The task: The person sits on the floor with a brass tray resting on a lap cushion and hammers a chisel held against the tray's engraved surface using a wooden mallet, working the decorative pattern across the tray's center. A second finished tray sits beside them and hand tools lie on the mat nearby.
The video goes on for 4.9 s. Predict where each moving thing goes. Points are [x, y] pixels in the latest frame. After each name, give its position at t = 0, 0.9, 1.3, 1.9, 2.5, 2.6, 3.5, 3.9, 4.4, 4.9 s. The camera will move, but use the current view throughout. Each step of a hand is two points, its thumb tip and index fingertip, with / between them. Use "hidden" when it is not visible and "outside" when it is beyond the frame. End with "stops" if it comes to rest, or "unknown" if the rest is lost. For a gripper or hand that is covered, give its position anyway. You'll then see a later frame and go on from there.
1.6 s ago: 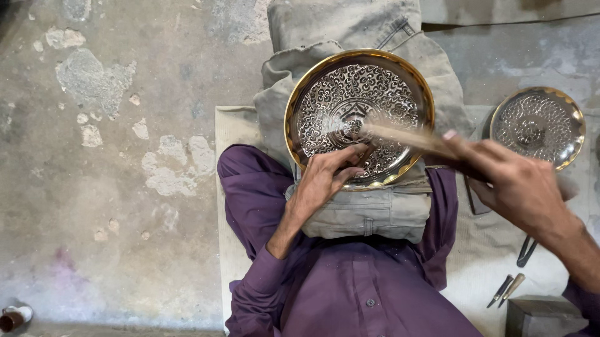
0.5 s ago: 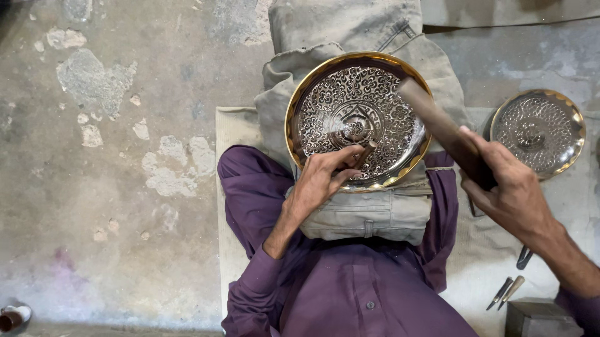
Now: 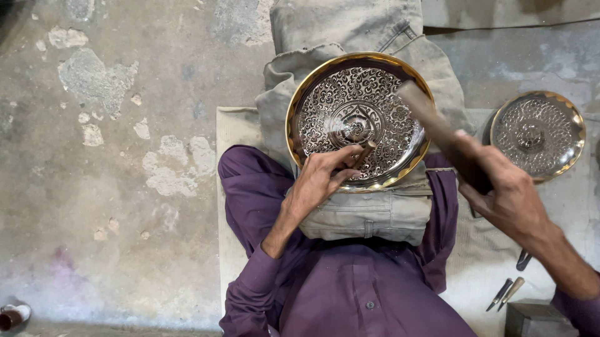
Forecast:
long wooden mallet: [457, 150] [454, 152] [453, 162] [454, 163] [449, 168] [451, 164] [452, 160] [445, 171] [445, 168] [446, 164]
right hand: [457, 182]/[456, 139] [460, 182]/[457, 144] [455, 187]/[452, 147] [454, 186]/[456, 143] [453, 187]/[452, 149] [452, 189]/[457, 146] [450, 191]/[452, 148] [452, 191]/[450, 150] [448, 194]/[452, 153] [445, 194]/[449, 152]

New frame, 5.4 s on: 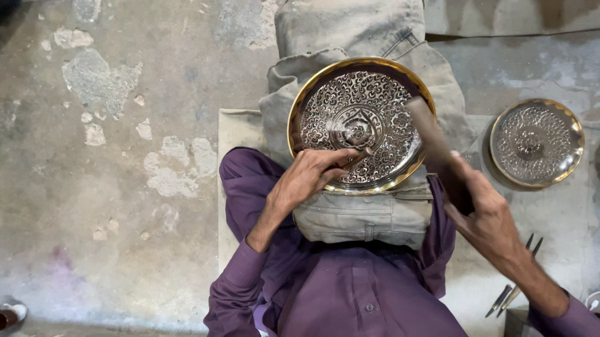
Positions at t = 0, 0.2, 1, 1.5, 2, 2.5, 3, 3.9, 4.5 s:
long wooden mallet: [445, 168] [446, 170] [433, 188] [433, 187] [431, 186] [434, 183] [446, 170] [459, 147] [470, 141]
small engraving chisel: [358, 158] [354, 158] [353, 161] [353, 160] [354, 158] [355, 158] [277, 121] [346, 147] [372, 149]
left hand: [346, 174]/[356, 147] [345, 174]/[353, 147] [344, 174]/[353, 147] [345, 174]/[354, 147] [343, 174]/[354, 148] [341, 174]/[353, 149] [287, 144]/[275, 117] [355, 163]/[344, 133] [375, 168]/[372, 140]
right hand: [439, 199]/[447, 155] [442, 200]/[449, 159] [440, 204]/[442, 170] [436, 208]/[437, 166] [434, 203]/[435, 163] [435, 206]/[444, 165] [430, 203]/[430, 161] [400, 185]/[407, 168] [461, 171]/[475, 125]

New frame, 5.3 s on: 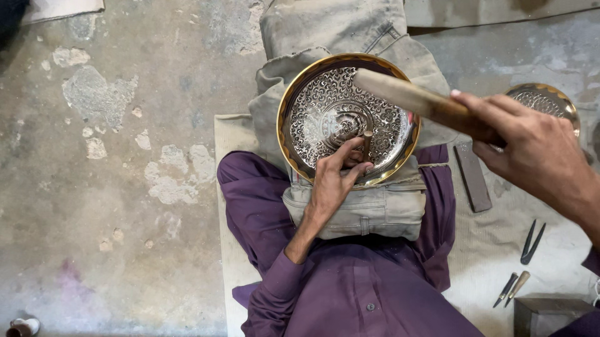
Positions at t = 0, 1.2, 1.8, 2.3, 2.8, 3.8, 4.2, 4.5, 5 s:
long wooden mallet: [461, 118] [468, 136] [468, 125] [467, 130] [468, 131] [470, 146] [468, 142] [461, 137] [457, 138]
right hand: [479, 146]/[460, 104] [479, 155]/[460, 116] [480, 158]/[462, 114] [478, 160]/[462, 117] [478, 160]/[464, 114] [473, 166]/[459, 123] [472, 165]/[459, 128] [466, 164]/[459, 122] [462, 164]/[457, 124]

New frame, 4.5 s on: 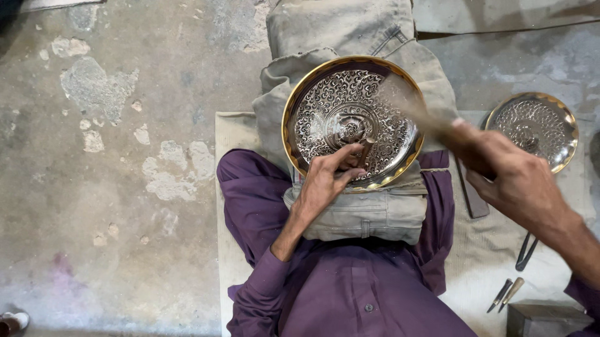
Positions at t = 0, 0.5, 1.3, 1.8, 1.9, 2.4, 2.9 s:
long wooden mallet: [462, 143] [458, 144] [461, 162] [463, 163] [459, 152] [456, 151] [455, 149]
right hand: [466, 170]/[460, 128] [462, 170]/[458, 129] [459, 178]/[451, 139] [460, 178]/[451, 143] [461, 176]/[457, 137] [462, 177]/[458, 140] [463, 180]/[460, 147]

